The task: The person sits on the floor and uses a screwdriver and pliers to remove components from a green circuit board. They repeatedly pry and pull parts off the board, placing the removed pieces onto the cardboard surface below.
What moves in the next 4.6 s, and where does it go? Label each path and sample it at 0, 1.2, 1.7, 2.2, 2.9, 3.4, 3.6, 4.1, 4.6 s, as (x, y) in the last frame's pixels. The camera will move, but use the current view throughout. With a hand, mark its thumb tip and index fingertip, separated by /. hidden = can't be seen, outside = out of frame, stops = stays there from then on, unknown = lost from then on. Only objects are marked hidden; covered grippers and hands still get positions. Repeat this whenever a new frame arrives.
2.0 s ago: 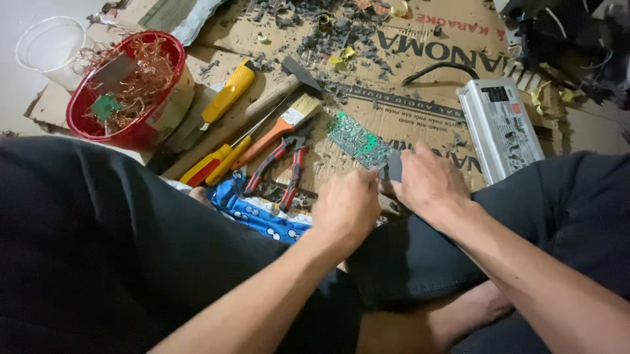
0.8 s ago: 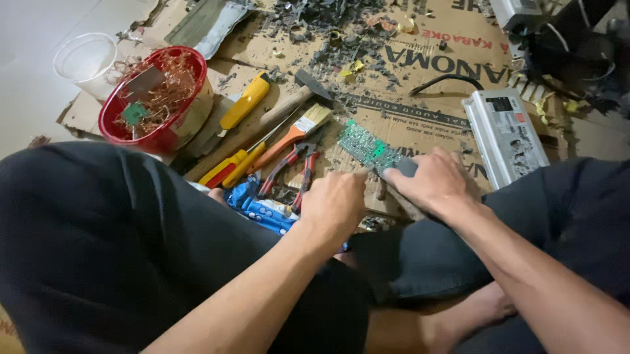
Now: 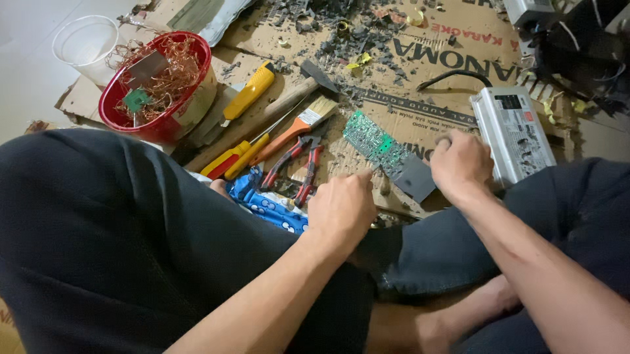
green circuit board with cream component side: (390, 156) (389, 152) (387, 153) (390, 152) (386, 153) (387, 154) (392, 149) (387, 157) (412, 136)
left hand: (366, 188)/(370, 193) (393, 184)/(396, 179) (399, 181)/(398, 189) (399, 181)/(396, 186) (385, 185)/(390, 188) (397, 185)/(395, 189) (408, 166)/(409, 176) (369, 187)/(381, 187) (370, 186)/(371, 181)
right hand: (444, 140)/(439, 144) (426, 185)/(420, 175) (429, 177)/(422, 169) (428, 164)/(426, 163) (422, 183)/(421, 170) (429, 171)/(428, 170) (423, 175)/(423, 169) (408, 153)/(415, 165) (429, 141)/(428, 151)

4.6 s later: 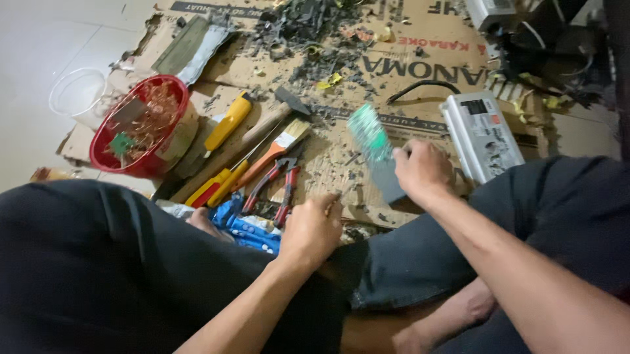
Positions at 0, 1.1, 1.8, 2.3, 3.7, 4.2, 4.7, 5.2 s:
green circuit board with cream component side: (379, 152) (346, 162) (345, 154) (344, 155) (350, 164) (343, 166) (350, 163) (341, 164)
small amber-handled screwdriver: (334, 202) (318, 196) (328, 178) hidden hidden hidden hidden hidden
left hand: (338, 206)/(342, 201) (327, 195)/(336, 189) (332, 197)/(334, 183) (339, 192)/(339, 188) (315, 145)/(325, 154) (325, 186)/(334, 188) (327, 176)/(326, 181) (329, 188)/(332, 189)
right hand: (399, 155)/(400, 164) (359, 196)/(374, 178) (358, 185)/(361, 167) (371, 179)/(362, 167) (368, 191)/(371, 176) (352, 191)/(371, 169) (387, 185)/(379, 176) (352, 193)/(370, 167)

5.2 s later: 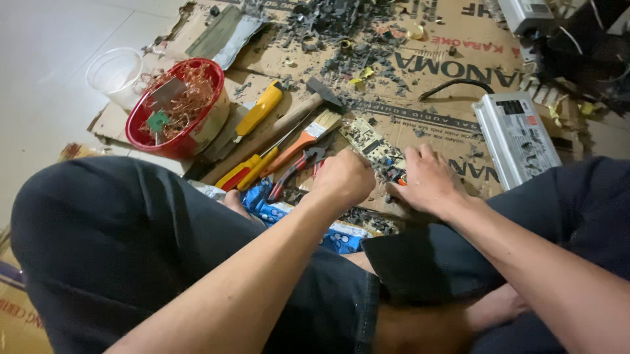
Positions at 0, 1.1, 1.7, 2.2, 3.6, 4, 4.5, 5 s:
green circuit board with cream component side: (378, 153) (383, 153) (374, 154) (373, 154) (385, 173) (382, 169) stops
red and black handled pliers: (304, 166) (304, 166) (304, 166) (304, 166) (338, 166) (350, 181) stops
small amber-handled screwdriver: hidden (387, 182) (363, 179) (345, 176) (338, 202) hidden hidden hidden
left hand: (369, 174)/(369, 177) (374, 178)/(392, 195) (350, 173)/(357, 175) (340, 197)/(339, 193) (320, 178)/(318, 163) (340, 190)/(328, 183) (334, 184)/(328, 178) (338, 180)/(332, 174)
right hand: (387, 183)/(407, 160) (395, 183)/(412, 158) (389, 174)/(389, 160) (386, 176)/(390, 162) (406, 198)/(416, 171) stops

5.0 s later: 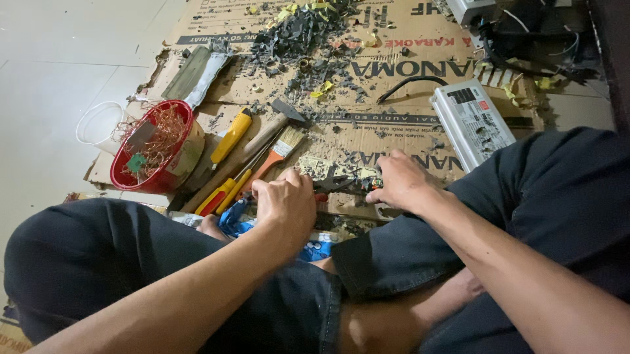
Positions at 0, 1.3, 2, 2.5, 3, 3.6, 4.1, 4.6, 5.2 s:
red and black handled pliers: (315, 189) (321, 176) (323, 204) (325, 197) (327, 195) (299, 175) (292, 180) stops
left hand: (301, 192)/(296, 187) (321, 187)/(303, 186) (331, 220)/(333, 225) (331, 212)/(323, 231) (324, 218)/(323, 232) (313, 184)/(296, 183) (316, 172)/(324, 179) (107, 142)/(116, 134) (312, 213)/(292, 200)
right hand: (370, 199)/(379, 170) (366, 197)/(379, 173) (368, 195)/(380, 170) (358, 187)/(374, 164) (371, 177)/(360, 171) (363, 165)/(363, 171) (329, 188)/(333, 187) (344, 170)/(352, 178) (358, 177)/(366, 164)

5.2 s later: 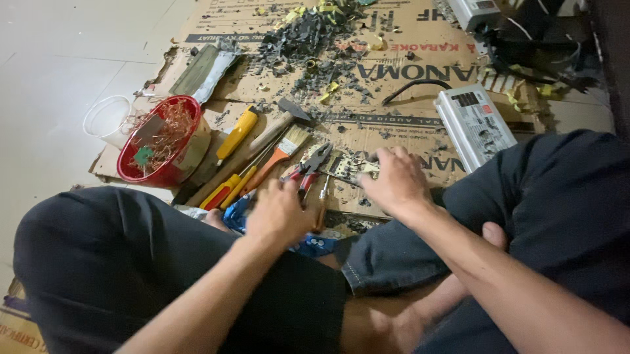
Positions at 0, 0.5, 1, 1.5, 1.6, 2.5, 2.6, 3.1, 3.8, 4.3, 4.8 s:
green circuit board with cream component side: (352, 168) (348, 165) (353, 158) (360, 165) (357, 167) (349, 176) (347, 176) (348, 175) (339, 170) (347, 173) (347, 173)
red and black handled pliers: (304, 175) (300, 173) (273, 161) (288, 164) (289, 170) (282, 173) stops
small amber-handled screwdriver: (321, 206) (321, 206) hidden hidden hidden hidden (325, 202) (359, 196) (356, 196) (355, 196) (351, 190)
left hand: (317, 209)/(297, 196) (325, 195)/(300, 189) (286, 184)/(273, 180) (301, 192)/(291, 179) (299, 198)/(291, 186) (315, 201)/(311, 210) (328, 205)/(329, 214) (356, 202)/(356, 215) (377, 202)/(356, 199) (352, 189)/(355, 191) (348, 196)/(361, 199)
right hand: (363, 175)/(371, 163) (366, 185)/(374, 170) (372, 179)/(384, 167) (379, 192)/(396, 166) (380, 192)/(394, 166) (370, 199)/(383, 169) (371, 201)/(384, 167) (372, 196)/(383, 170) (380, 195)/(385, 172) (370, 199)/(387, 172) (369, 198)/(388, 170)

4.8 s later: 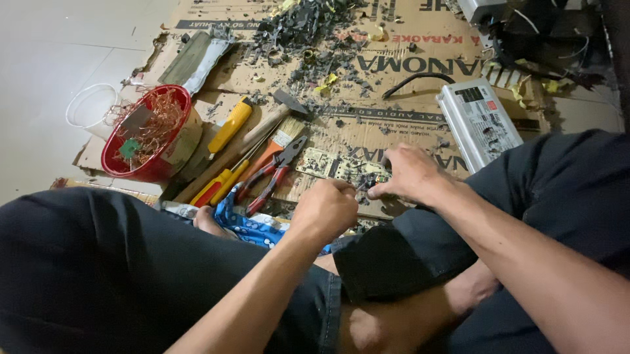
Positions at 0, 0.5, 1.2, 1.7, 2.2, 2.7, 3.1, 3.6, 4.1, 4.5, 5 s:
left hand: (346, 193)/(359, 196) (340, 217)/(343, 208) (353, 197)/(357, 195) (367, 196)/(367, 200) (378, 196)/(376, 204) (358, 200)/(366, 207) (358, 204)/(367, 210) (368, 188)/(356, 195) (383, 202)/(381, 209) (393, 205)/(387, 207) (355, 209)/(356, 207)
right hand: (367, 194)/(387, 166) (366, 196)/(389, 165) (365, 194)/(390, 163) (369, 190)/(388, 166) (389, 179)/(393, 169) (368, 196)/(389, 168) (364, 199)/(389, 165) (373, 191)/(388, 167) (388, 183)/(392, 171) (392, 181)/(391, 170) (369, 195)/(388, 170)

